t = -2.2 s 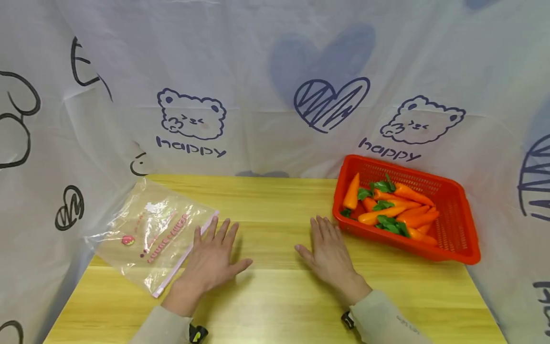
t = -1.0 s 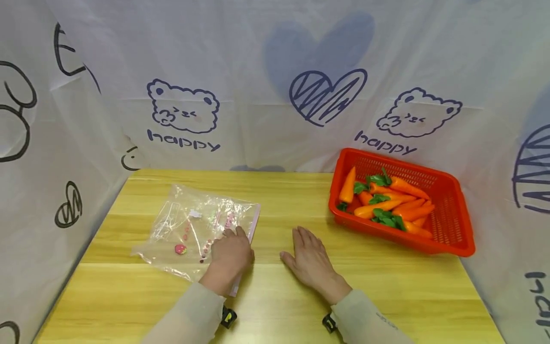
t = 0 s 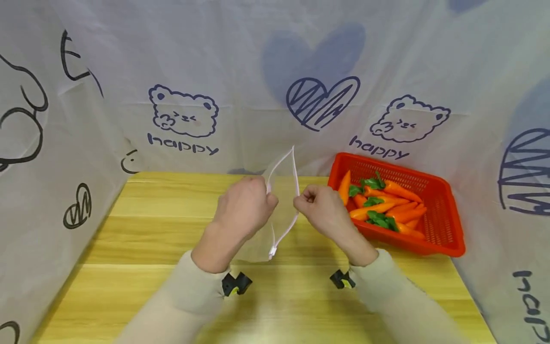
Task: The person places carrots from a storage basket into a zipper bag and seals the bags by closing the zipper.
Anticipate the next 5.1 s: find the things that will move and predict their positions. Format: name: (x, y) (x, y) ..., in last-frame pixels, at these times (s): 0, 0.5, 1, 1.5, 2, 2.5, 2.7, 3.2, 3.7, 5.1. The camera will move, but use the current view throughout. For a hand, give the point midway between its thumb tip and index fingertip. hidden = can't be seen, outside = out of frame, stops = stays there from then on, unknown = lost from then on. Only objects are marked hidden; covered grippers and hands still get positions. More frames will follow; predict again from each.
clear zipper bag with pink print: (271, 215) (281, 218) (273, 218) (280, 224) (277, 233) (281, 233) (277, 232) (278, 230) (272, 233) (262, 233)
left hand: (264, 200) (241, 203) (232, 192) (246, 198) (249, 205) (255, 207) (256, 204) (255, 212) (248, 213) (248, 212)
right hand: (296, 203) (319, 194) (311, 202) (311, 200) (309, 202) (315, 205) (311, 205) (313, 210) (310, 212) (302, 215)

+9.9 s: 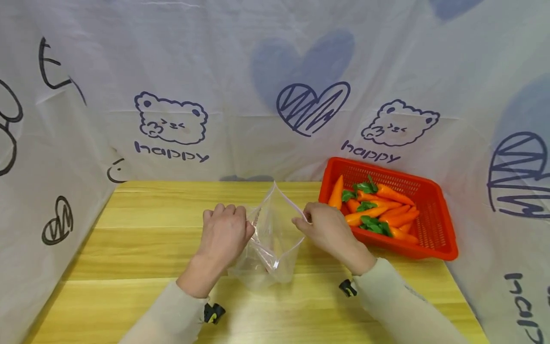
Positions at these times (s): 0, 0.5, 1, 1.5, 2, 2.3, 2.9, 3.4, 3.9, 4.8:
orange toy carrot with green leaves: (394, 212) (394, 212) (394, 212) (387, 214) (382, 215) (379, 215) (372, 207) (370, 213) (368, 211) (357, 200)
light orange toy carrot with green leaves: (366, 215) (366, 215) (366, 215) (358, 205) (353, 202) stops
orange toy carrot with green leaves: (402, 236) (400, 234) (398, 232) (373, 223) stops
right hand: (299, 219) (376, 210) (392, 231) (370, 218) (378, 212) (374, 213) (366, 208) (365, 213) (364, 210) (356, 204)

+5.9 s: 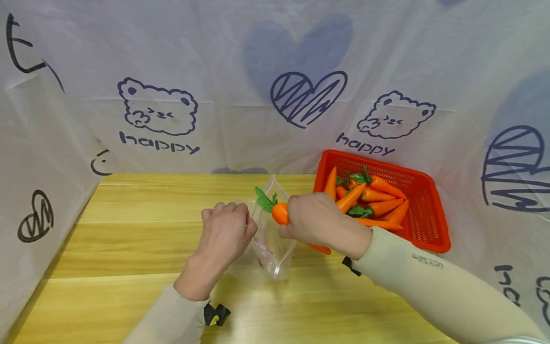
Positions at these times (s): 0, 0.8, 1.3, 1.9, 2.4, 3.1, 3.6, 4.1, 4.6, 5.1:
orange toy carrot with green leaves: (290, 220) (289, 238) (275, 236) (266, 237) stops
light orange toy carrot with green leaves: (350, 199) (350, 199) (350, 199) (350, 199) (350, 199) (343, 205) (342, 207) (370, 200) (377, 200) (378, 201)
left hand: (244, 223) (252, 223) (253, 226) (241, 229) (236, 228) stops
right hand: (289, 222) (279, 225) (270, 223) (299, 216) (295, 215) (339, 190) (339, 199) (368, 203) (374, 203) (375, 203)

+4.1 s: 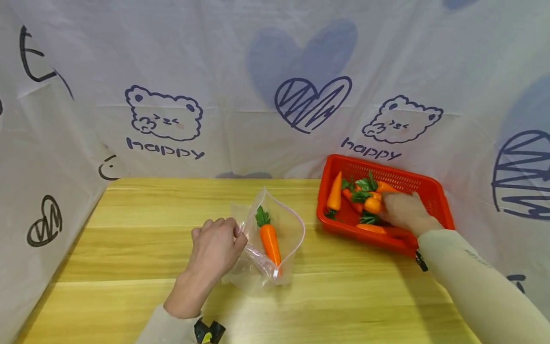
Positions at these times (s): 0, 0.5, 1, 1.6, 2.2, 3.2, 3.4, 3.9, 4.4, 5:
light orange toy carrot with green leaves: (376, 205) (383, 206) (384, 206) (387, 203) (378, 198) (345, 201) (335, 206) (303, 240) (278, 239) (268, 236)
left hand: (238, 235) (238, 236) (238, 236) (238, 236) (238, 235) (236, 232) (238, 232) (246, 231) stops
right hand: (373, 208) (380, 208) (381, 208) (384, 206) (375, 202) (346, 206) (335, 211) (301, 237) (277, 231) (276, 226)

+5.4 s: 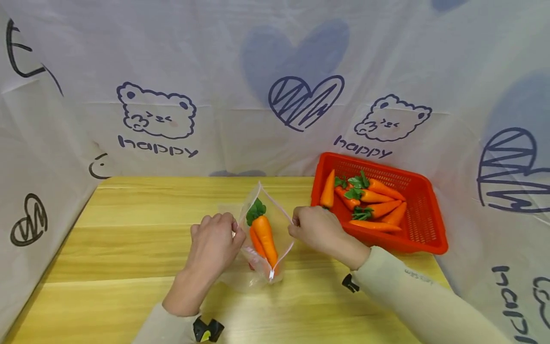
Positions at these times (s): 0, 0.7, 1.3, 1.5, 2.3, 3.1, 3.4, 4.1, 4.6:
orange toy carrot with green leaves: (375, 226) (375, 226) (367, 225) (359, 215) (366, 202) (366, 195) (363, 193) (345, 197) (307, 230)
right hand: (291, 223) (353, 203) (361, 223) (357, 216) (364, 205) (361, 198) (360, 197) (344, 202) (311, 232)

